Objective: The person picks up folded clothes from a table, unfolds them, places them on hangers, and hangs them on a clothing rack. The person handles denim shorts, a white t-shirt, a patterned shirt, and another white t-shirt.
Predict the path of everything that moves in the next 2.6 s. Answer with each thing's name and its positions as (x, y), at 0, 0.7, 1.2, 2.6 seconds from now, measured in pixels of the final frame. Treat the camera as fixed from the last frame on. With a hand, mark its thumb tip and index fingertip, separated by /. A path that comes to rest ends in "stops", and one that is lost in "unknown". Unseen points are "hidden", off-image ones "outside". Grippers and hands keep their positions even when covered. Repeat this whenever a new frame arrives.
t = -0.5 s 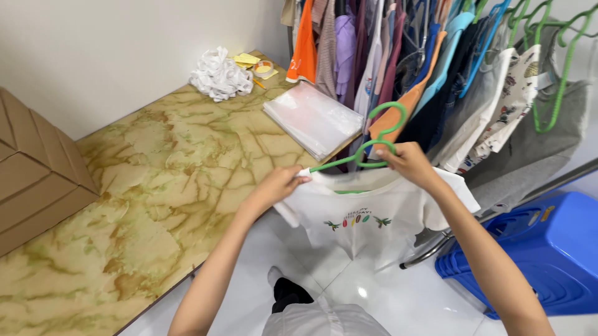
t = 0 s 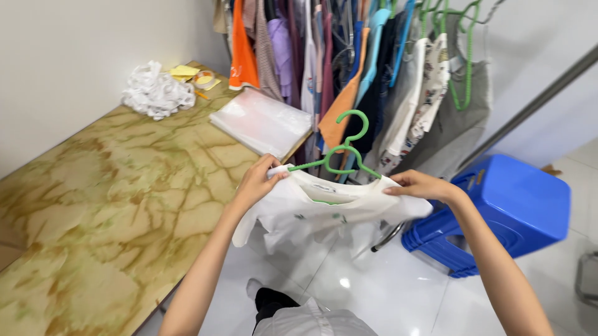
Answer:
white printed t-shirt: (327, 213) (476, 251) (428, 176) (416, 111)
green plastic hanger: (343, 154) (432, 165) (448, 98) (453, 10)
white patterned shirt: (425, 101) (431, 101) (425, 72) (408, 61)
left hand: (287, 175)/(279, 168) (398, 156)/(403, 147) (425, 118)/(419, 107) (382, 120)/(385, 110)
right hand: (384, 192)/(382, 197) (486, 179)/(468, 170) (485, 126)/(478, 114) (420, 115)/(413, 89)

